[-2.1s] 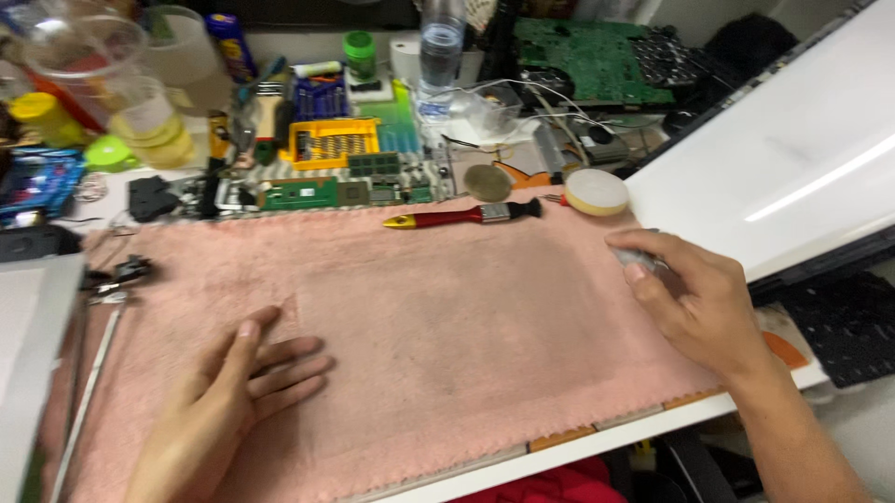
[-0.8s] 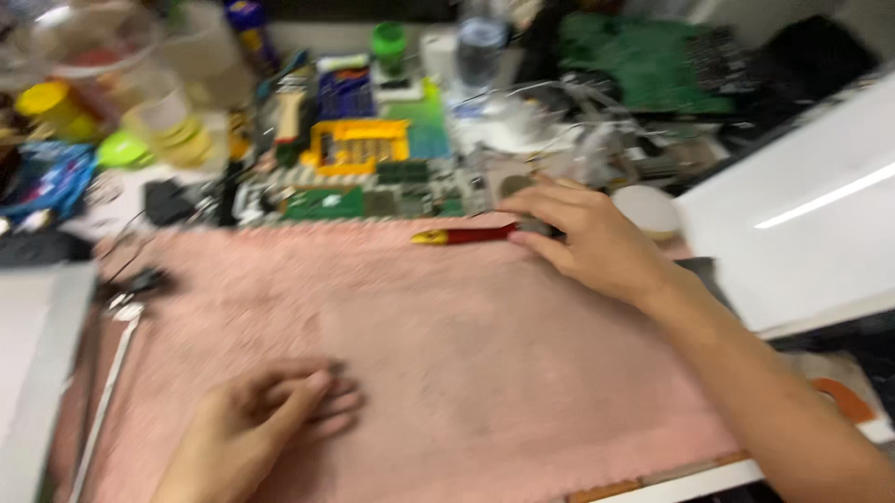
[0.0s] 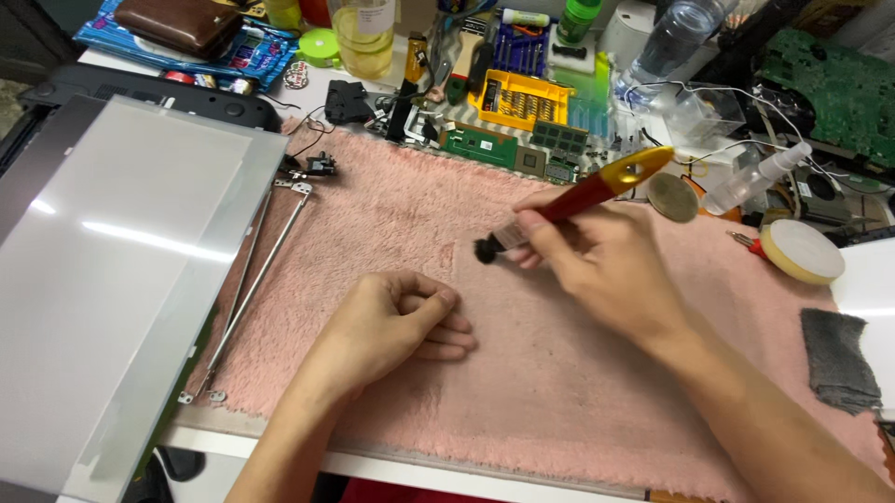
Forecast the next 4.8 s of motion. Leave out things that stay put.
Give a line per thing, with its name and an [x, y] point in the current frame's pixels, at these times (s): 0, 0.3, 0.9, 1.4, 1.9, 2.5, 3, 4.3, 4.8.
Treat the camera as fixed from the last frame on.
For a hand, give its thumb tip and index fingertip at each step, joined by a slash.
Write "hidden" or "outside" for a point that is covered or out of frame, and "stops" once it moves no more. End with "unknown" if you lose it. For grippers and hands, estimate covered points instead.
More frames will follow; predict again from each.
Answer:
red and yellow handled brush: [573, 201] [554, 189] [555, 206] [549, 271] [542, 327] [510, 356] [548, 356] [586, 278] [587, 246]
left hand: [452, 296]/[458, 306] [450, 297]/[450, 303] [433, 299]/[445, 308] [415, 307]/[417, 320] [371, 237]/[375, 249] [372, 240]/[375, 247] [374, 244]/[376, 253] [379, 246]/[381, 257] [381, 248]/[380, 258]
right hand: [524, 229]/[510, 218] [511, 212]/[511, 226] [511, 230]/[509, 254] [501, 292]/[493, 301] [485, 348]/[481, 350] [476, 394]/[479, 403] [514, 373]/[516, 377] [543, 309]/[539, 323] [536, 267]/[527, 277]

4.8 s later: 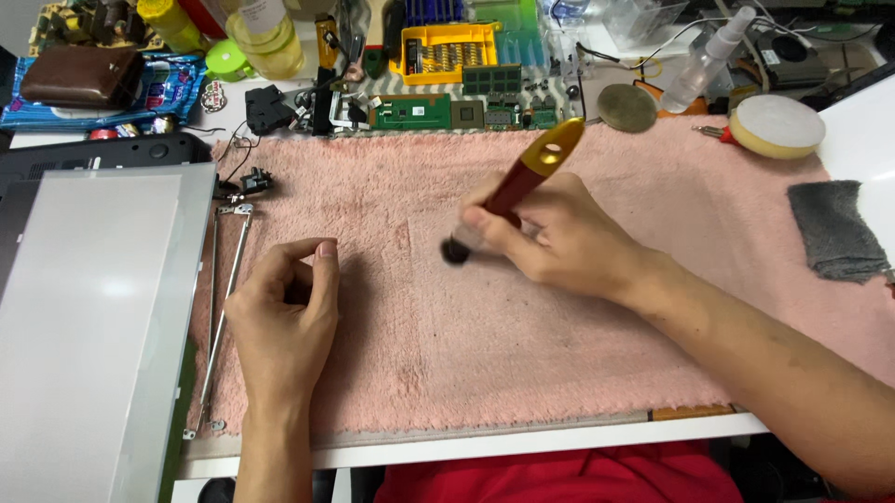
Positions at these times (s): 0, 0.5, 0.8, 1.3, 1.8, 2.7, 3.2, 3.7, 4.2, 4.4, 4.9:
red and yellow handled brush: [513, 190] [539, 139] [559, 160] [573, 168] [569, 214] [586, 247] [590, 270] [593, 295] [611, 321] [631, 319] [663, 299]
left hand: [325, 247]/[329, 256] [328, 247]/[332, 250] [323, 251]/[323, 252] [321, 246]/[319, 248] [370, 262]/[356, 245] [414, 296]/[397, 259] stops
right hand: [470, 225]/[468, 237] [505, 172]/[509, 193] [528, 177]/[522, 198] [543, 193]/[558, 231] [537, 231]/[561, 260] [552, 268]/[560, 298] [555, 285]/[568, 308] [562, 302]/[564, 316] [581, 332]/[589, 343] [603, 340]/[618, 352] [616, 335]/[612, 344]

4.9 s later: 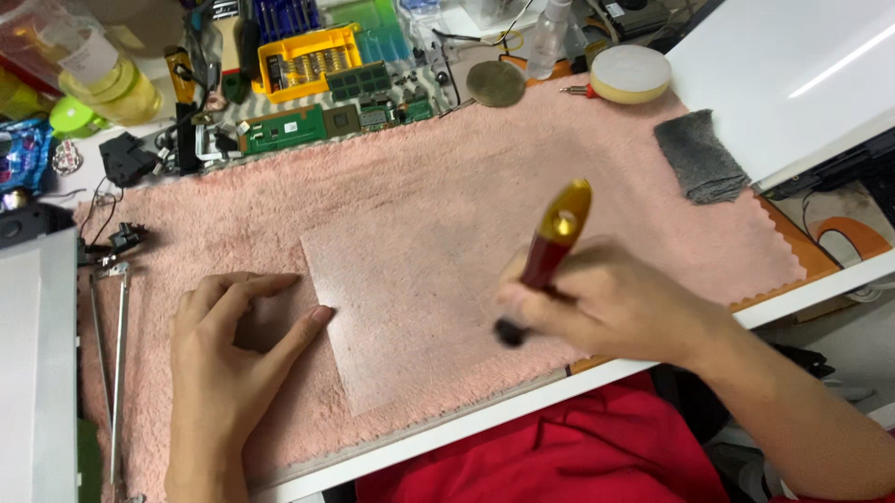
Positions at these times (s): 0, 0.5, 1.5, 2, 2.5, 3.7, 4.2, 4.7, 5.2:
red and yellow handled brush: [544, 261] [538, 214] [494, 131] [531, 111] [562, 124] [608, 218] [644, 227] [650, 214] [635, 199]
right hand: [506, 307]/[512, 315] [494, 257]/[488, 265] [457, 160]/[451, 175] [493, 150]/[494, 170] [526, 158]/[533, 188] [554, 247]/[545, 265] [585, 250]/[576, 252] [608, 246]/[607, 272] [583, 233]/[572, 256]

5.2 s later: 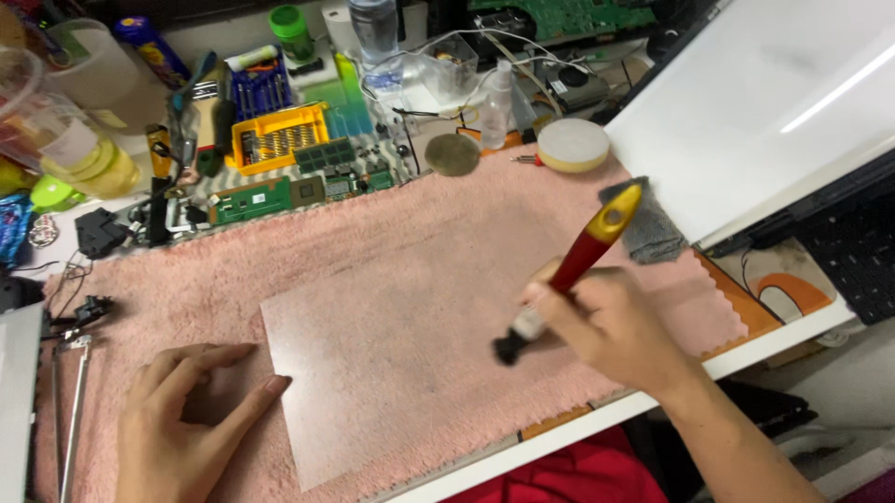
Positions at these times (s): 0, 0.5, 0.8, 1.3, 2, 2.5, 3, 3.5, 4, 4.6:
red and yellow handled brush: [575, 265] [569, 248] [552, 208] [517, 193] [574, 140] [575, 160] [568, 191] [617, 179] [604, 225] [606, 246]
right hand: [529, 298]/[522, 318] [533, 262]/[518, 267] [516, 234]/[516, 262] [484, 215]/[479, 232] [543, 161]/[553, 190] [543, 189]/[550, 220] [533, 215]/[521, 228] [580, 204]/[586, 238] [564, 249]/[559, 281] [570, 263]/[552, 264]

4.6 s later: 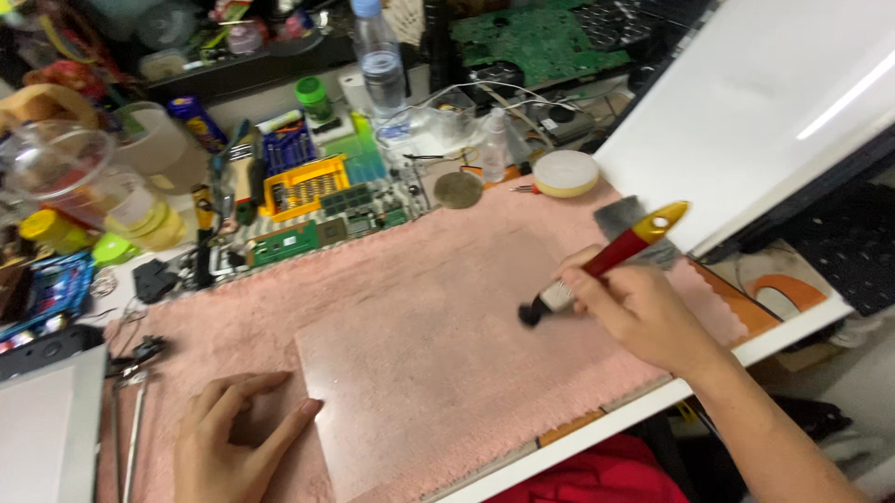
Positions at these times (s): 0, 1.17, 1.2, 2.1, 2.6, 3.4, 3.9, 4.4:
red and yellow handled brush: [604, 261] [592, 303] [564, 318] [495, 375] [693, 270] [392, 395] [663, 260] [476, 311]
right hand: [572, 279]/[557, 282] [544, 327]/[529, 331] [517, 344]/[502, 347] [462, 410]/[463, 403] [653, 293]/[656, 302] [366, 423]/[376, 436] [629, 291]/[620, 289] [435, 347]/[433, 359]

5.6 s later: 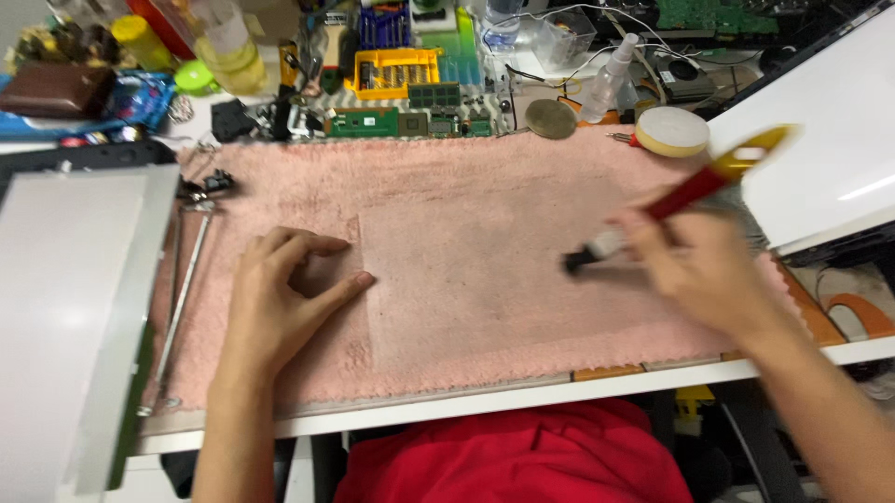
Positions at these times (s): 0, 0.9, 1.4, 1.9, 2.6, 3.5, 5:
red and yellow handled brush: [680, 197] [683, 210] [604, 202] [394, 237] [696, 173] [587, 165] [690, 113]
clear plastic sheet: [512, 275] [512, 275] [512, 275] [512, 275] [512, 275] [512, 275] [482, 277]
left hand: [368, 282]/[345, 254] [348, 282]/[328, 248] [357, 280]/[336, 252] [355, 274]/[339, 251] [358, 281]/[339, 254] [348, 279]/[339, 254] [356, 293]/[349, 261]
right hand: [627, 220]/[607, 225] [644, 228]/[637, 232] [569, 227]/[563, 225] [365, 260]/[363, 265] [657, 195]/[643, 206] [552, 186]/[542, 206] [654, 129]/[643, 146]

